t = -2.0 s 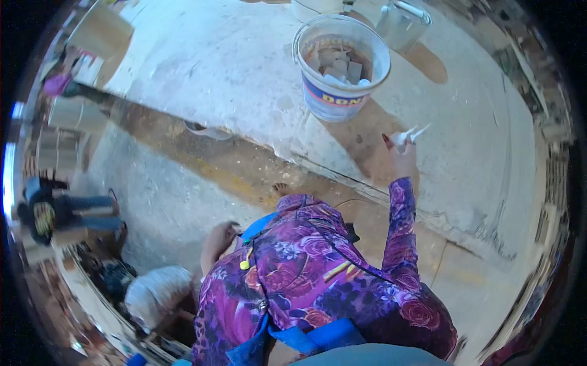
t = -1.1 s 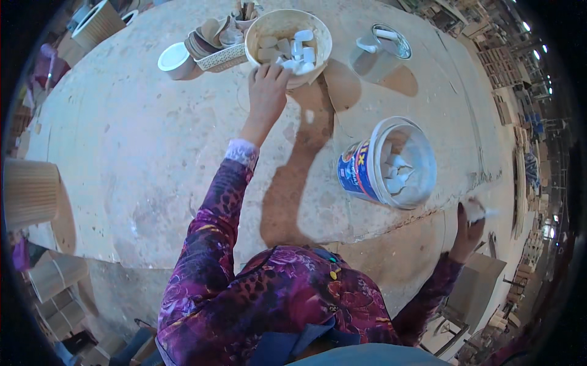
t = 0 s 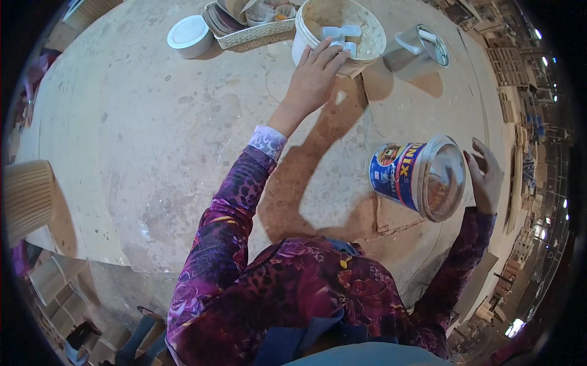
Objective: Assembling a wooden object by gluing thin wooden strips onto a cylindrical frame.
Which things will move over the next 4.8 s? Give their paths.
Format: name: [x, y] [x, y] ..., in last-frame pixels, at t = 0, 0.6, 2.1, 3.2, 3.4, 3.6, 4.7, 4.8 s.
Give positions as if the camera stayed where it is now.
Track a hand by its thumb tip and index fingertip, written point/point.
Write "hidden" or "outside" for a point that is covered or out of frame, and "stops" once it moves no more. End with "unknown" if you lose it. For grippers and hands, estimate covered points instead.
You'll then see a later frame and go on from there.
bunch of small white glue bottles: hidden hidden hidden [401, 159] [428, 138] [416, 141] hidden hidden
bunch of thin plastic nozzle tips: hidden hidden hidden [232, 38] [237, 46] [240, 54] [264, 115] [258, 123]
left hand: [335, 77]/[347, 52] [266, 17]/[271, 8] [289, 4]/[283, 2] [229, 42]/[218, 42] [230, 53]/[219, 51] [238, 61]/[227, 60] [278, 119]/[268, 116] [270, 124]/[263, 121]
right hand: [469, 156]/[475, 140] [462, 224]/[466, 213] [459, 225]/[464, 217] [401, 169]/[398, 156] [422, 145]/[426, 130] [413, 147]/[417, 133] [423, 182]/[421, 179] [421, 178]/[421, 174]

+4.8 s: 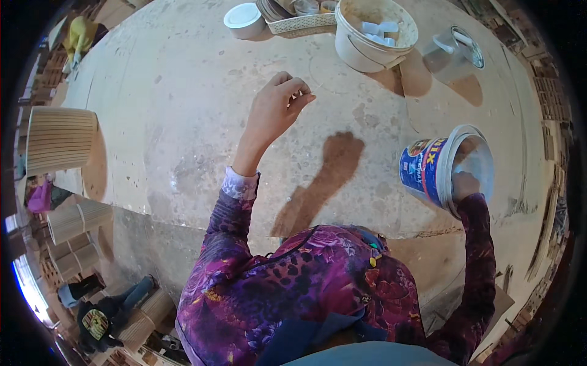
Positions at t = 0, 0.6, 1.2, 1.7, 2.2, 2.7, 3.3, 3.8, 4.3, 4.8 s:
clear plastic bag of nozzle tips: [305, 6] [305, 6] [305, 7] [328, 37] [356, 110] [346, 120] [337, 116] [339, 98] [330, 13] [329, 10]
bunch of thin plastic nozzle tips: [299, 94] [302, 57] hidden hidden [326, 99] [321, 126] [313, 119] [289, 77] [276, 112] [261, 102]
left hand: [310, 97]/[304, 94] [301, 63]/[311, 56] [303, 5]/[296, 4] [307, 58]/[305, 55] [318, 106]/[322, 96] [323, 123]/[322, 117] [314, 113]/[316, 106] [288, 86]/[292, 92] [274, 115]/[277, 118] [267, 105]/[270, 110]
right hand: [454, 186]/[454, 182] [448, 204]/[450, 196] [453, 218]/[458, 202] [361, 139]/[356, 115] [374, 120]/[375, 91] [357, 130]/[357, 94] [342, 122]/[342, 98] [351, 94]/[351, 89] [334, 19]/[336, 16] [305, 19]/[307, 15]

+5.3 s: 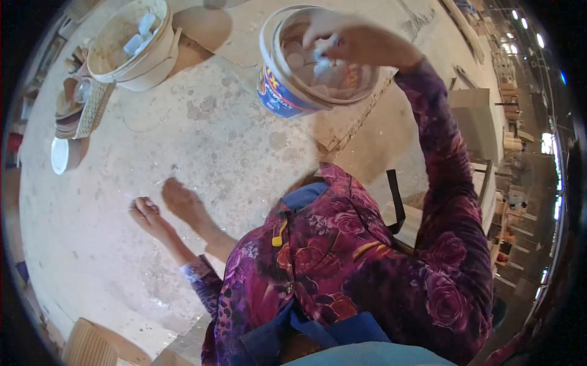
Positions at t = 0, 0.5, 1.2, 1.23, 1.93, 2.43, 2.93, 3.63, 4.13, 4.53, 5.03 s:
bunch of small white glue bottles: hidden [297, 80] [243, 35] [244, 41] [236, 105] [421, 11] [454, 53] [424, 30] [419, 32] outside outside
bunch of thin plastic nozzle tips: [136, 199] [145, 167] [225, 197] [228, 196] [181, 192] [254, 107] [430, 17] [403, 14] outside outside outside
left hand: [137, 200]/[142, 199] [152, 173]/[157, 176] [237, 203]/[240, 203] [241, 199]/[245, 199] [191, 198]/[193, 196] [264, 107]/[252, 111] [431, 22]/[430, 20] [405, 17]/[401, 19] outside outside outside
right hand: [312, 56]/[298, 41] [302, 79]/[286, 70] [263, 48]/[240, 37] [263, 51]/[239, 39] [250, 116]/[234, 108] [427, 47]/[412, 15] [463, 56]/[448, 43] [434, 30]/[413, 21] [429, 32]/[412, 28] outside outside

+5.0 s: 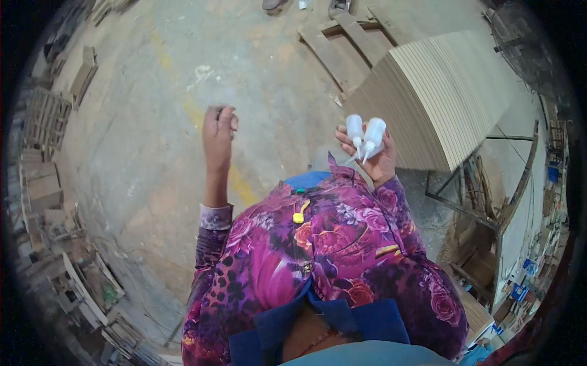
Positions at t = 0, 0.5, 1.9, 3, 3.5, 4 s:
bunch of small white glue bottles: [365, 135] [374, 103] outside outside hidden hidden
bunch of thin plastic nozzle tips: [221, 105] [234, 124] outside hidden hidden hidden
left hand: [228, 109]/[232, 114] [242, 127]/[245, 132] outside unknown
right hand: [391, 133]/[359, 120] [388, 92]/[367, 90] outside outside unknown

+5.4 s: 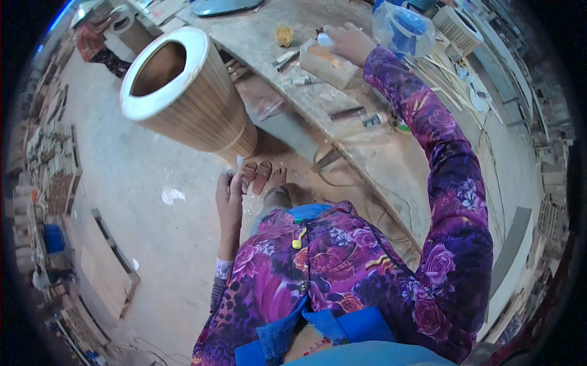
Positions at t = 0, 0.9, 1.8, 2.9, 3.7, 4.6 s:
bunch of small white glue bottles: [326, 39] [317, 51] [311, 48] stops
bunch of thin plastic nozzle tips: [235, 167] [270, 22] [345, 10] [319, 10] [332, 17] [337, 35]
left hand: [235, 174]/[239, 179] [268, 25]/[267, 29] [351, 12]/[345, 16] [317, 9]/[321, 1] [322, 8]/[331, 8] [332, 37]/[331, 35]
right hand: [341, 50]/[336, 46] [318, 34]/[318, 31] [351, 24]/[350, 24] [322, 10]/[319, 9] [338, 13]/[330, 13] [346, 41]/[341, 43]

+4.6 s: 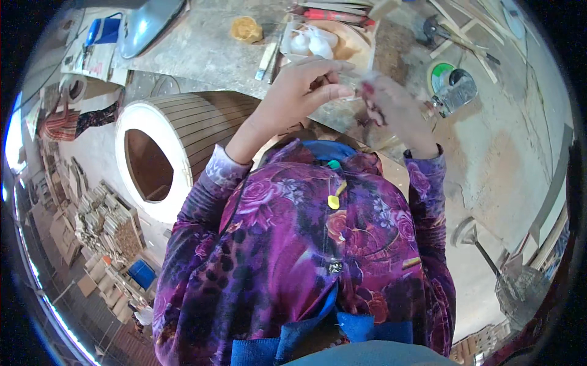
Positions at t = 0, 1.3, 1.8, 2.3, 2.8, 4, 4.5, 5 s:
white glue bottle with nozzle: [321, 46] [321, 46] [321, 46] [321, 46] [321, 46] [305, 37] [395, 93] [428, 186]
bunch of thin plastic nozzle tips: [349, 81] [278, 20] [291, 19] hidden hidden hidden hidden hidden
small metal scraper blade: [310, 85] [310, 85] [310, 85] [310, 85] [310, 85] [310, 85] [310, 85] [321, 102]
left hand: [343, 94]/[338, 81] [271, 18]/[266, 14] [278, 19]/[276, 19] [285, 9]/[281, 3] [279, 15]/[282, 12] [232, 19]/[232, 15] [286, 77]/[280, 71] [353, 158]/[348, 156]
right hand: [370, 87]/[361, 89] [304, 23]/[300, 21] [313, 23]/[308, 19] [318, 25]/[312, 18] [328, 22]/[321, 16] [304, 46]/[302, 27] [382, 101]/[390, 76] [426, 197]/[424, 178]

